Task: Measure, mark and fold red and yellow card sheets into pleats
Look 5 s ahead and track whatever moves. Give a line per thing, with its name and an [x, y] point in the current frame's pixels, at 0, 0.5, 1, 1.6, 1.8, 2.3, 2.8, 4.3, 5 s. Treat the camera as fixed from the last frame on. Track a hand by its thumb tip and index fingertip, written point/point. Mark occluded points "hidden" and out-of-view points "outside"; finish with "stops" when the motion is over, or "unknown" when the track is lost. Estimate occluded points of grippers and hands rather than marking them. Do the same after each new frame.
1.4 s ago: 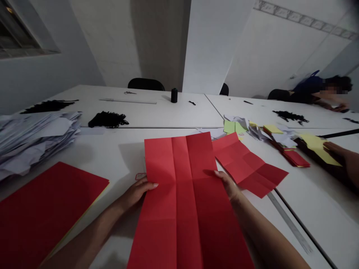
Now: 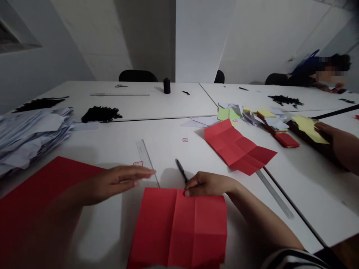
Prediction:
creased red card sheet: [181, 226] [179, 226] [180, 219] [170, 214] [163, 206] [172, 208] [186, 206] [154, 160] [162, 192]
left hand: [142, 185]/[152, 174] [179, 191]/[179, 201] [159, 179]/[157, 185] [169, 184]/[163, 193] [161, 178]/[159, 185] [168, 181]/[167, 189] [172, 182]/[170, 190] [142, 140]/[141, 130] [157, 164]/[165, 154]
right hand: [187, 196]/[189, 203] [187, 198]/[190, 206] [188, 192]/[190, 199] [190, 189]/[193, 196] [196, 181]/[196, 189] [186, 181]/[180, 182] [195, 177]/[191, 182] [188, 156]/[187, 154] [190, 170]/[180, 162]

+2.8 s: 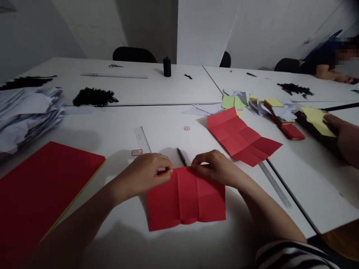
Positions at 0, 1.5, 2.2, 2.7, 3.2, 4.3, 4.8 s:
creased red card sheet: [187, 196] [152, 149] [161, 183] [171, 160] [173, 161] [166, 172] [165, 167]
left hand: [172, 172]/[169, 180] [138, 126]/[137, 115] [156, 153]/[164, 143] [169, 170]/[165, 133] [169, 164]/[169, 142] [156, 180]/[160, 175] [160, 181]/[159, 188]
right hand: [196, 168]/[191, 172] [189, 146]/[188, 143] [192, 160]/[181, 151] [196, 146]/[191, 140] [198, 146]/[193, 139] [171, 179]/[168, 177] [169, 179]/[171, 183]

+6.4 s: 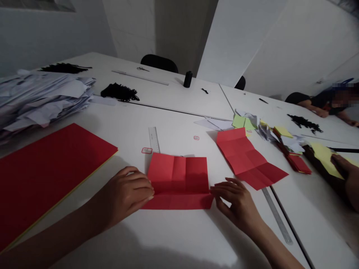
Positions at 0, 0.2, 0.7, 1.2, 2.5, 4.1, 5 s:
creased red card sheet: [178, 183] [179, 186] [181, 194] [183, 183] [193, 207] [195, 196] [171, 182]
left hand: [150, 194]/[154, 199] [145, 196]/[151, 202] [132, 205]/[152, 209] [118, 216]/[133, 219] [163, 194]/[184, 199] [141, 154]/[145, 157] [166, 164]/[164, 170]
right hand: [219, 197]/[211, 195] [223, 185]/[217, 183] [205, 182]/[205, 181] [213, 169]/[209, 169] [200, 192]/[189, 193] [206, 182]/[198, 185] [216, 173]/[212, 175]

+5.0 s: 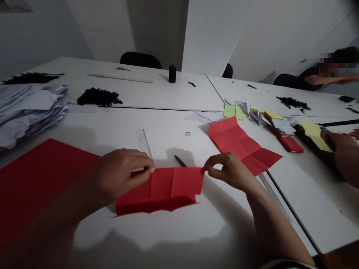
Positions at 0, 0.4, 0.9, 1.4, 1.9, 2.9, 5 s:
creased red card sheet: [162, 188] [163, 189] [156, 191] [158, 149] [177, 146] [179, 150] [179, 155]
left hand: [152, 171]/[152, 177] [154, 172]/[154, 177] [151, 170]/[150, 176] [139, 135]/[139, 141] [155, 135]/[156, 137] [166, 144]/[157, 127] unknown
right hand: [209, 170]/[205, 173] [196, 169]/[189, 165] [205, 165]/[202, 164] [206, 145]/[203, 137] [204, 145]/[191, 150] [205, 147]/[189, 152] [248, 146]/[232, 141]

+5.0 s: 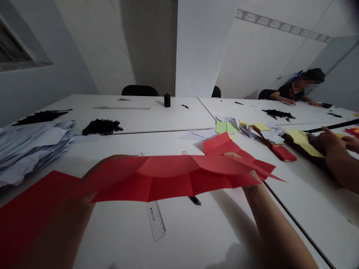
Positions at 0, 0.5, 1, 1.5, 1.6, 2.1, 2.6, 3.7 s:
creased red card sheet: [177, 176] [164, 228] [181, 228] [189, 236] [189, 237] [189, 216] [190, 222] [168, 189]
right hand: [235, 162]/[224, 158] [212, 188]/[197, 185] [195, 207]/[193, 216] [188, 216]/[190, 229] [187, 216]/[190, 228] [195, 201]/[203, 214] [192, 203]/[193, 213] [210, 174]/[203, 176]

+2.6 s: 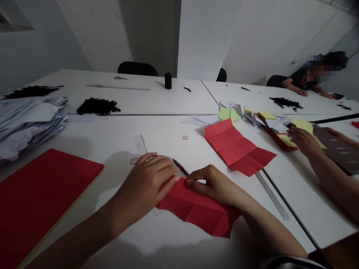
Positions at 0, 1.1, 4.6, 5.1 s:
creased red card sheet: [188, 202] [163, 171] hidden [223, 231]
left hand: [172, 173]/[175, 174] [139, 157]/[139, 164] [148, 207]/[147, 219] unknown
right hand: [191, 184]/[191, 194] [210, 158]/[203, 160] [200, 195]/[198, 201] unknown

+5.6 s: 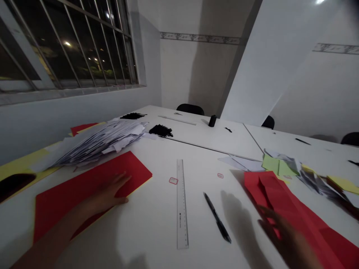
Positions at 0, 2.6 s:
black pen: [217, 217] [218, 210]
right hand: [264, 223]/[262, 208] [221, 216]/[216, 206]

